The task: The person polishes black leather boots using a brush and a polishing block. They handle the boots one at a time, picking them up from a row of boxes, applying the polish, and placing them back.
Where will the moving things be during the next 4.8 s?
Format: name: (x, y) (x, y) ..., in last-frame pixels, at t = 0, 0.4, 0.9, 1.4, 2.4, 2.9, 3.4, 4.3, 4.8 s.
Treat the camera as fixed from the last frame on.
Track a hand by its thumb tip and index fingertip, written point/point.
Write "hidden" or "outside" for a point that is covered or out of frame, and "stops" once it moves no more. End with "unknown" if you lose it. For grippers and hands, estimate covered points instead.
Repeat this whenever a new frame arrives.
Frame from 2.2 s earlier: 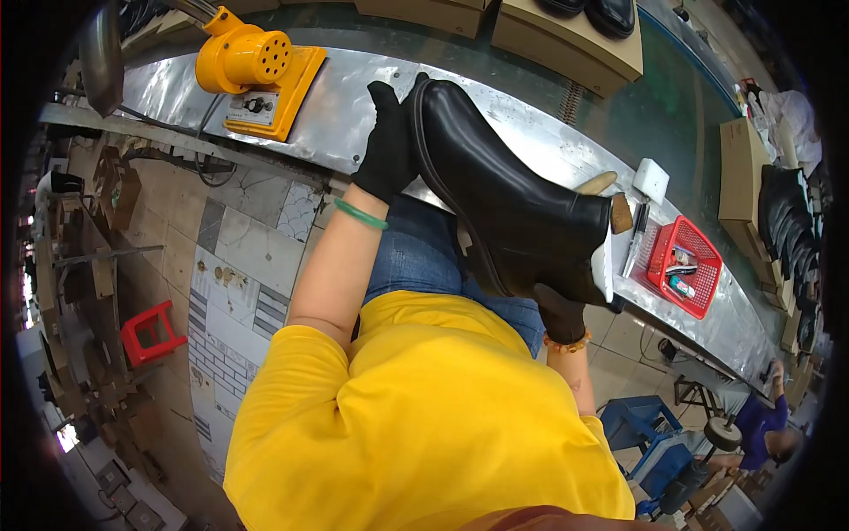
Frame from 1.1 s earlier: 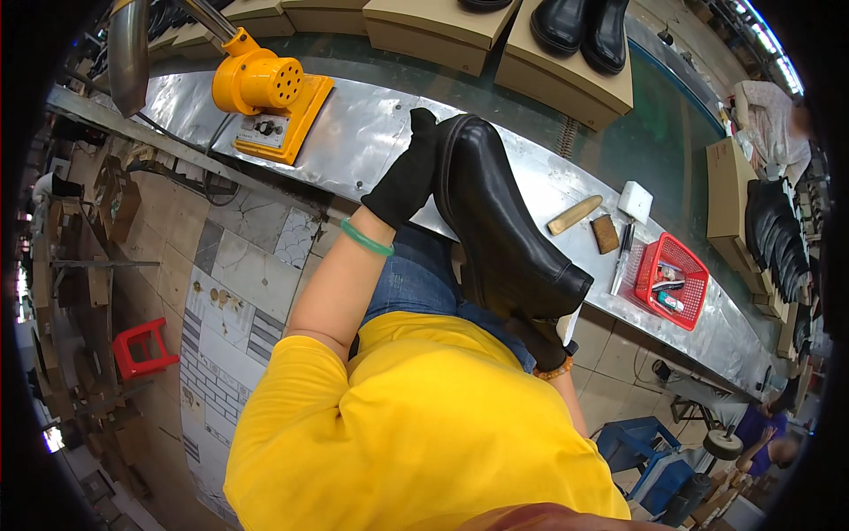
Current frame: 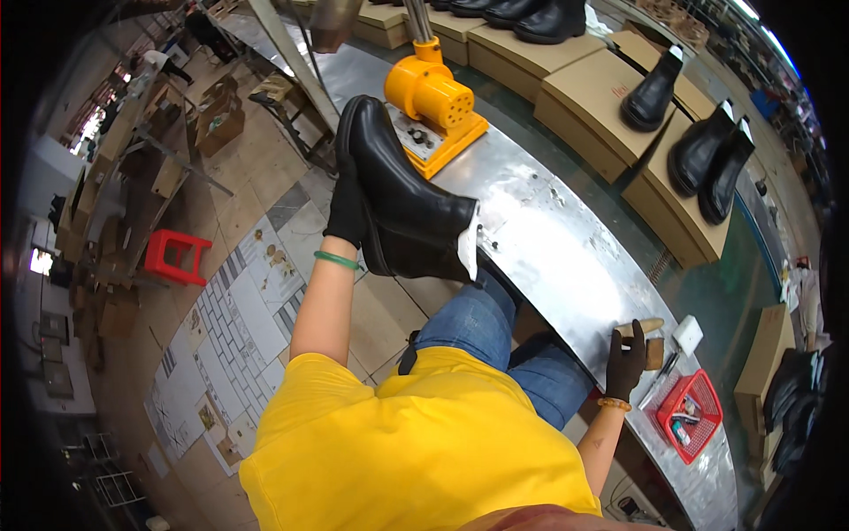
black leather ankle boot: (405, 196) (375, 157) (368, 164) (450, 229) (550, 296) (555, 298) (558, 300) (552, 288) (554, 291)
wooden polishing stick: (642, 327) (642, 327) (647, 323) (639, 329) (690, 329) (699, 324) (701, 323) (681, 317) (691, 312)
left hand: (341, 151)/(370, 151) (313, 113)/(340, 115) (307, 118)/(334, 120) (436, 169)/(442, 162) (599, 274)/(587, 280) (600, 280)/(594, 285) (604, 286)/(595, 288) (601, 271)/(586, 274) (603, 275)/(590, 280)
right hand: (618, 334)/(635, 321) (618, 325)/(636, 318) (622, 326)/(635, 324) (618, 330)/(642, 326) (689, 319)/(674, 313) (687, 299)/(675, 307) (674, 296)/(667, 305) (686, 299)/(673, 300) (684, 287)/(673, 293)

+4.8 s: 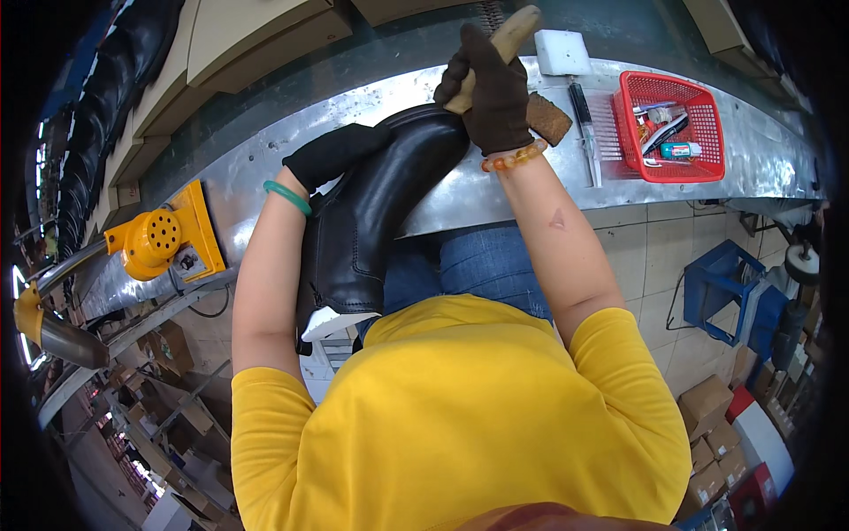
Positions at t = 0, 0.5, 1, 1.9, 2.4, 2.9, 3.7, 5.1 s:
black leather ankle boot: (369, 210) (368, 212) (368, 202) (304, 189) (325, 214) (351, 199) (389, 168) (318, 142)
wooden polishing stick: (494, 58) (482, 51) (470, 113) (437, 177) stops
left hand: (385, 136)/(390, 146) (386, 130)/(394, 141) (398, 118)/(405, 76) (196, 169)/(208, 122) (206, 191)/(229, 152) (252, 180)/(251, 165) (342, 190)/(327, 159) (355, 200)/(349, 158)
right hand: (462, 34)/(463, 54) (432, 52)/(441, 72) (476, 122)/(493, 82) (412, 192)/(397, 169) (429, 193)/(401, 180) (457, 156)/(421, 143) (474, 87)/(444, 66) (335, 32)/(330, 38)

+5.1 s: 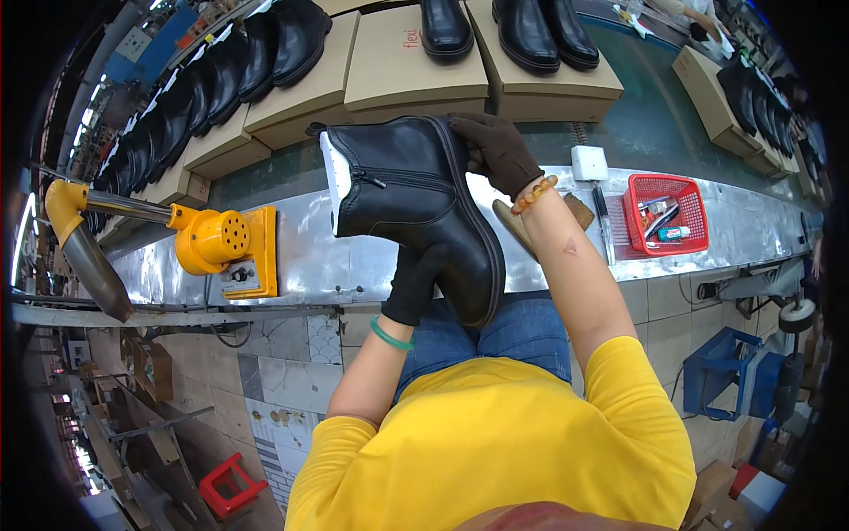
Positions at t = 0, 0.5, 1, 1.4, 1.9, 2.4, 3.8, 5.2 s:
black leather ankle boot: (422, 199) (426, 212) (426, 224) (419, 239) (426, 248) (427, 245) (427, 237) (425, 46)
black marker pen: (602, 216) (602, 216) (602, 216) (602, 216) (602, 216) (598, 205) (483, 194) (600, 218)
left hand: (441, 250)/(434, 221) (455, 258)/(435, 230) (455, 276)/(429, 242) (441, 293)/(422, 259) (448, 310)/(434, 275) (449, 298)/(432, 269) (445, 290)/(427, 260) (434, 272)/(413, 244)
right hand: (459, 121)/(448, 124) (457, 141)/(452, 152) (454, 155)/(451, 164) (474, 170)/(465, 171) (485, 202)/(473, 194) (596, 213)/(601, 194) (463, 203)/(474, 204) (458, 78)/(447, 79)

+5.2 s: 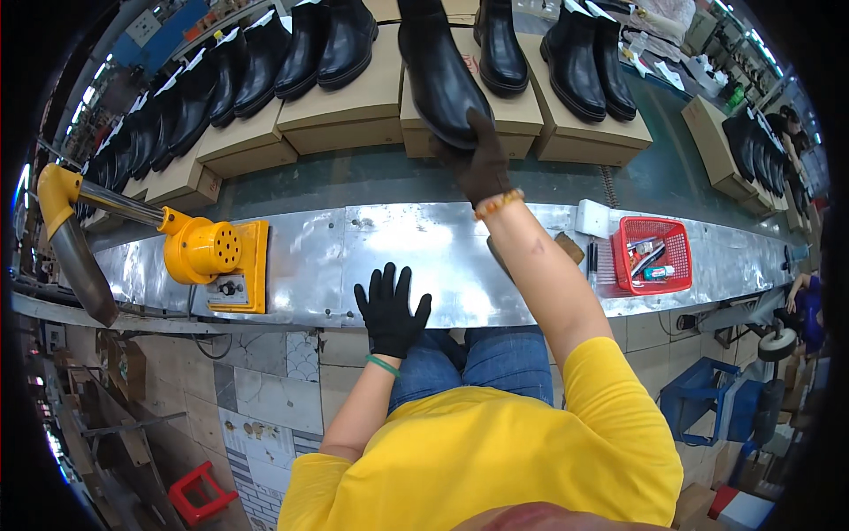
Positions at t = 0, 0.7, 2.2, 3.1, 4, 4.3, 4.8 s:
black leather ankle boot: (440, 73) (466, 64) (481, 58) stops
wooden polishing stick: (496, 252) (496, 252) (508, 267) (546, 293) (559, 269) stops
cardboard shoe box: (345, 106) (345, 106) (345, 106) (345, 106) (345, 106) (345, 106) (442, 93)
left hand: (426, 301)/(407, 272) (428, 298)/(408, 273) (431, 291)/(410, 265) (329, 143)/(309, 135) (309, 63)/(294, 56) (307, 58)/(301, 66) (381, 63)/(373, 61)
right hand: (471, 111)/(458, 110) (467, 116)/(473, 117) (515, 251)/(529, 226) (529, 301)/(542, 277) stops

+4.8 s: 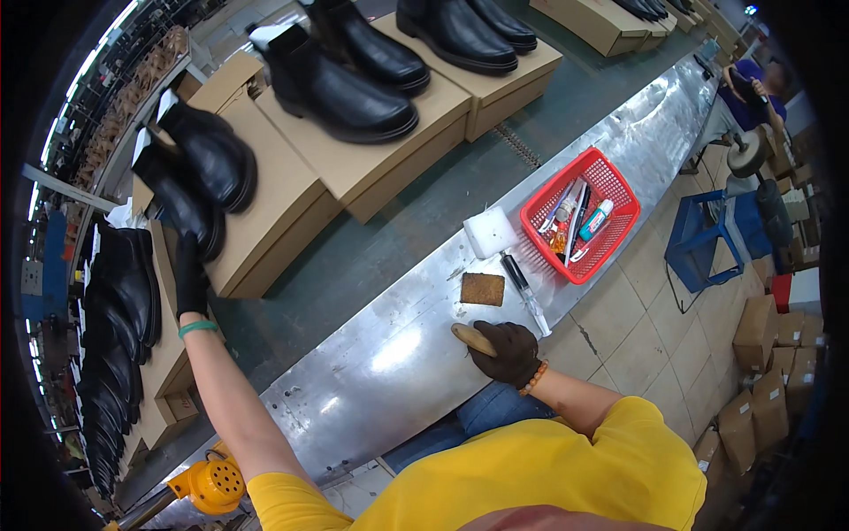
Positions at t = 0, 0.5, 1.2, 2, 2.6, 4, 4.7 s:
wooden polishing stick: (474, 340) (472, 341) (473, 341) (490, 322) (490, 323) (496, 316) (490, 323)
cardboard shoe box: (263, 206) (296, 167) (293, 173) (327, 144) stops
cardboard shoe box: (166, 339) (166, 339) (166, 339) (191, 296) (231, 252) (240, 243) (240, 243)
cardboard shoe box: hidden (159, 410) (159, 410) (159, 410) (159, 410) (175, 373) (177, 353)
left hand: (191, 236)/(188, 229) (239, 204)/(223, 192) (261, 253)/(257, 243) (217, 308)/(193, 304) (246, 246)/(234, 278) (187, 335)/(200, 366) (201, 351)/(184, 352)
right hand: (476, 344)/(479, 326) (475, 346)/(479, 327) (475, 345)/(480, 328) (483, 332)/(483, 312) (487, 332)/(482, 310) (491, 328)/(489, 305) (483, 333)/(482, 314)

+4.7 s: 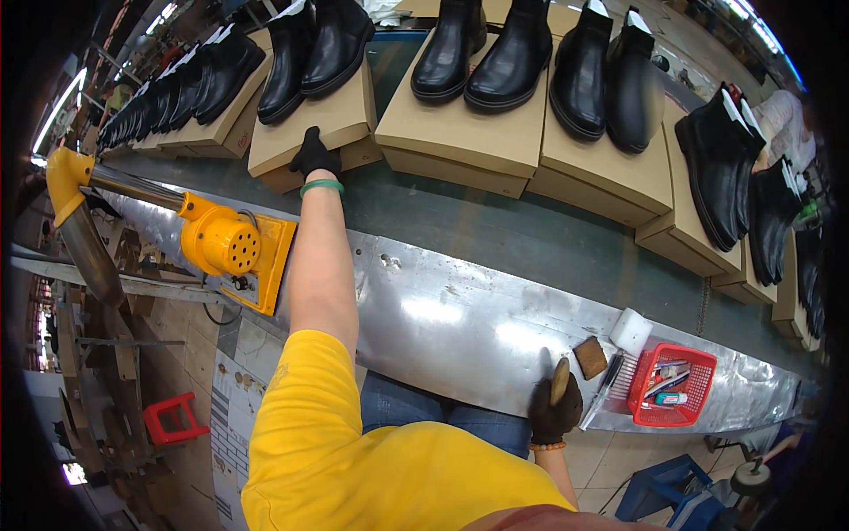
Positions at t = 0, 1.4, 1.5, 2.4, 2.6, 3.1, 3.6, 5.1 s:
wooden polishing stick: (560, 381) (547, 366) (548, 364) (547, 357) (545, 355) (544, 348) (542, 355) (577, 365)
cardboard shoe box: (316, 126) (359, 132) stops
left hand: (336, 147)/(320, 132) (454, 271)/(443, 237) (454, 270)/(445, 235) (442, 282)/(432, 249) (439, 283)/(427, 251) (437, 285)/(423, 250) (438, 293)/(428, 259) (472, 318)/(459, 284)
right hand: (547, 382)/(563, 370) (538, 373)/(558, 363) (538, 372)/(558, 361) (539, 369)/(553, 351) (540, 367)/(555, 351) (541, 361)/(550, 353) (538, 370)/(550, 355) (564, 373)/(584, 359)

